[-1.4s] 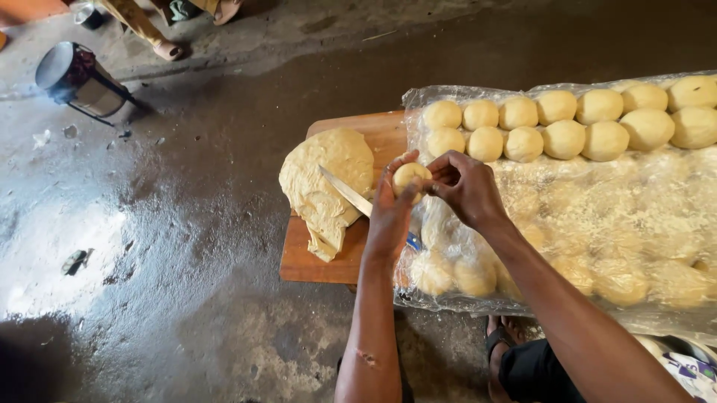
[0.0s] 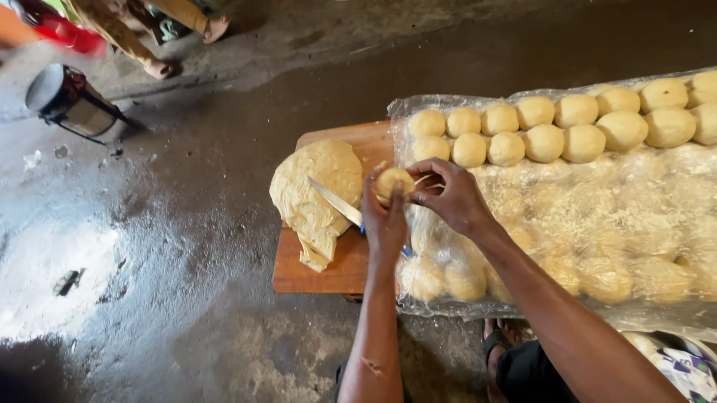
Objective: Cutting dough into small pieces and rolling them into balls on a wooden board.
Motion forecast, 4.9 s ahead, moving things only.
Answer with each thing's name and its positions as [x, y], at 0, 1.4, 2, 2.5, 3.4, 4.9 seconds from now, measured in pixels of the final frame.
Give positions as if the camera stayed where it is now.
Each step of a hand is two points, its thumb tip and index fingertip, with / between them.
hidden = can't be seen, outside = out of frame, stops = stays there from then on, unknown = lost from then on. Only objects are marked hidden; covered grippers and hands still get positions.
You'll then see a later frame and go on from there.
blue-handled knife: [352, 214] [352, 214] [352, 214] [352, 214] [385, 191] [313, 209]
dough ball: [393, 186] [475, 178] [469, 178] [462, 183] stops
left hand: [401, 187]/[387, 169] [426, 176]/[423, 174] [433, 178]/[430, 177] [401, 175]/[395, 164] [350, 195]/[326, 180] [318, 228]/[299, 216]
right hand: [407, 197]/[410, 173] [464, 189]/[483, 165] [477, 188]/[487, 166] [440, 170]/[454, 159] [388, 220]/[399, 222] [323, 234]/[338, 236]

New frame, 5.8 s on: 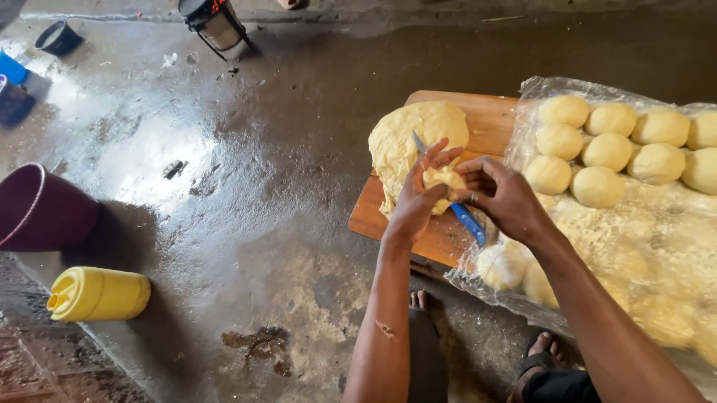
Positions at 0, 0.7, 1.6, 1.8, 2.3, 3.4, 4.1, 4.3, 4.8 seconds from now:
dough ball: [444, 179] [485, 164] [473, 152] [494, 156] [483, 149] [510, 158] [499, 164] [489, 160] [490, 157]
left hand: [449, 195]/[447, 141] [490, 164]/[490, 125] [474, 162]/[489, 124] [497, 163]/[499, 130] [483, 156]/[486, 133] [524, 158]/[513, 145] [513, 164]/[508, 139] [505, 165]/[511, 145] [494, 162]/[494, 139]
right hand: [448, 196]/[456, 173] [494, 176]/[508, 159] [480, 172]/[498, 156] [493, 168]/[509, 155] [493, 160]/[513, 146] [516, 160]/[531, 152] [518, 163]/[514, 151] [506, 170]/[517, 154] [506, 167]/[517, 158]

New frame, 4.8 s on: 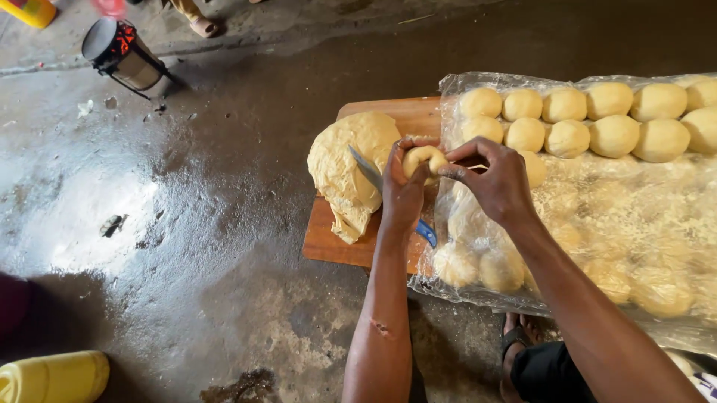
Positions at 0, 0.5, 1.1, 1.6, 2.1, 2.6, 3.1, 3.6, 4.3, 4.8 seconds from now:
dough ball: [423, 161] [426, 162] [361, 159] [365, 158] [360, 154] [416, 155] [431, 158] [443, 157] [423, 166] [463, 173]
left hand: [428, 165]/[423, 143] [428, 163]/[425, 141] [361, 155]/[344, 142] [365, 153]/[355, 143] [362, 148]/[351, 139] [423, 152]/[410, 130] [439, 165]/[435, 139] [449, 160]/[443, 133] [387, 149]/[414, 144] [432, 148]/[466, 139]
right hand: [439, 169]/[448, 158] [440, 169]/[445, 162] [421, 169]/[418, 161] [401, 172]/[396, 160] [412, 164]/[411, 153] [429, 157]/[441, 134] [444, 166]/[448, 151] [446, 172]/[450, 151] [435, 176]/[447, 155] [450, 183]/[467, 147]

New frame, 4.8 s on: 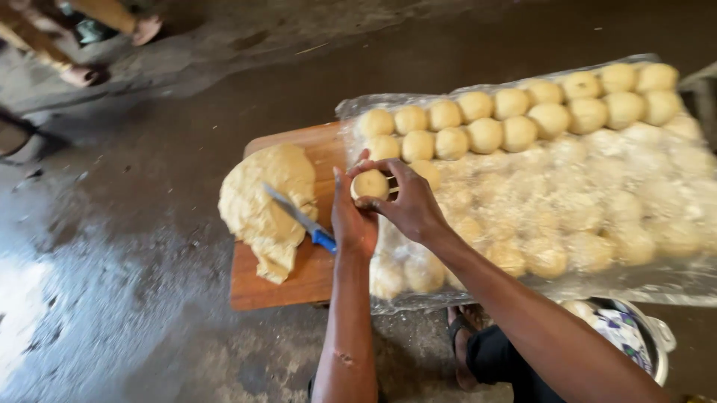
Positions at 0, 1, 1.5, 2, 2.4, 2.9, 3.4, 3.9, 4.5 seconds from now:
blue-handled knife: [306, 222] [306, 222] [304, 219] [303, 217] [302, 215] [313, 200] [334, 174] [344, 172] [298, 190]
large lump of dough: [268, 204] [268, 204] [268, 204] [268, 204] [268, 204] [265, 194] [271, 194] [267, 186] [261, 190]
dough ball: [370, 187] [452, 173] [456, 171] stops
left hand: [336, 169]/[365, 155] [413, 204]/[406, 181] [397, 189]/[398, 167] unknown
right hand: [359, 199]/[368, 163] [446, 180]/[450, 158] [449, 164]/[460, 158] [363, 195]/[364, 199] [329, 242]/[330, 225] [317, 227]/[330, 217] [332, 201]/[342, 193] [341, 201]/[355, 195] [313, 205]/[323, 226]

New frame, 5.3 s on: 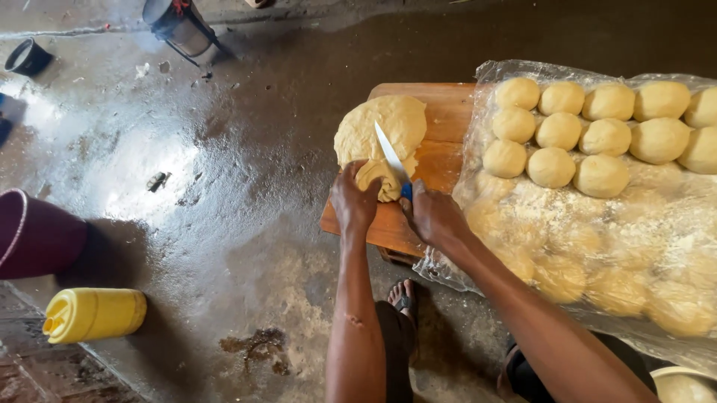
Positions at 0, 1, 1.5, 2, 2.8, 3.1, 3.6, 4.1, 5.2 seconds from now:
blue-handled knife: [399, 171] [395, 155] stops
dough ball: [379, 179] [419, 174] [441, 169] [426, 163] [443, 160] [456, 161] [447, 161] [442, 152] [353, 156]
left hand: [382, 181]/[367, 164] [420, 163]/[427, 168] [455, 171]/[449, 153] [429, 162]/[424, 123] [442, 163]/[447, 129] [458, 161]/[449, 147] [452, 169]/[457, 135] [443, 161]/[443, 123] [354, 154]/[340, 141]
right hand: [403, 209]/[417, 199] [430, 169]/[430, 169] [448, 183]/[448, 155] [432, 180]/[442, 158] [443, 171]/[456, 147] [459, 170]/[467, 145] [452, 177]/[464, 153] [449, 166]/[461, 142] [413, 177]/[417, 170]

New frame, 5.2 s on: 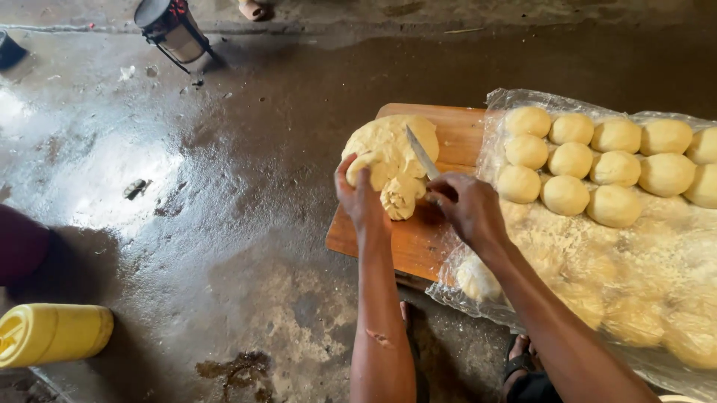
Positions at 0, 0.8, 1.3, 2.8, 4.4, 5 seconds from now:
dough ball: [367, 171] [382, 166] [433, 174] [460, 179] [472, 173] [477, 170]
left hand: [370, 169]/[355, 155] [383, 161]/[375, 146] [437, 173]/[436, 150] [469, 179]/[467, 156] [474, 184]/[475, 155] [484, 174]/[472, 142]
right hand: [427, 195]/[430, 189] [432, 223]/[431, 215] [463, 172]/[466, 162] [458, 193]/[471, 176] [477, 178]/[490, 164] [479, 183]/[494, 161]

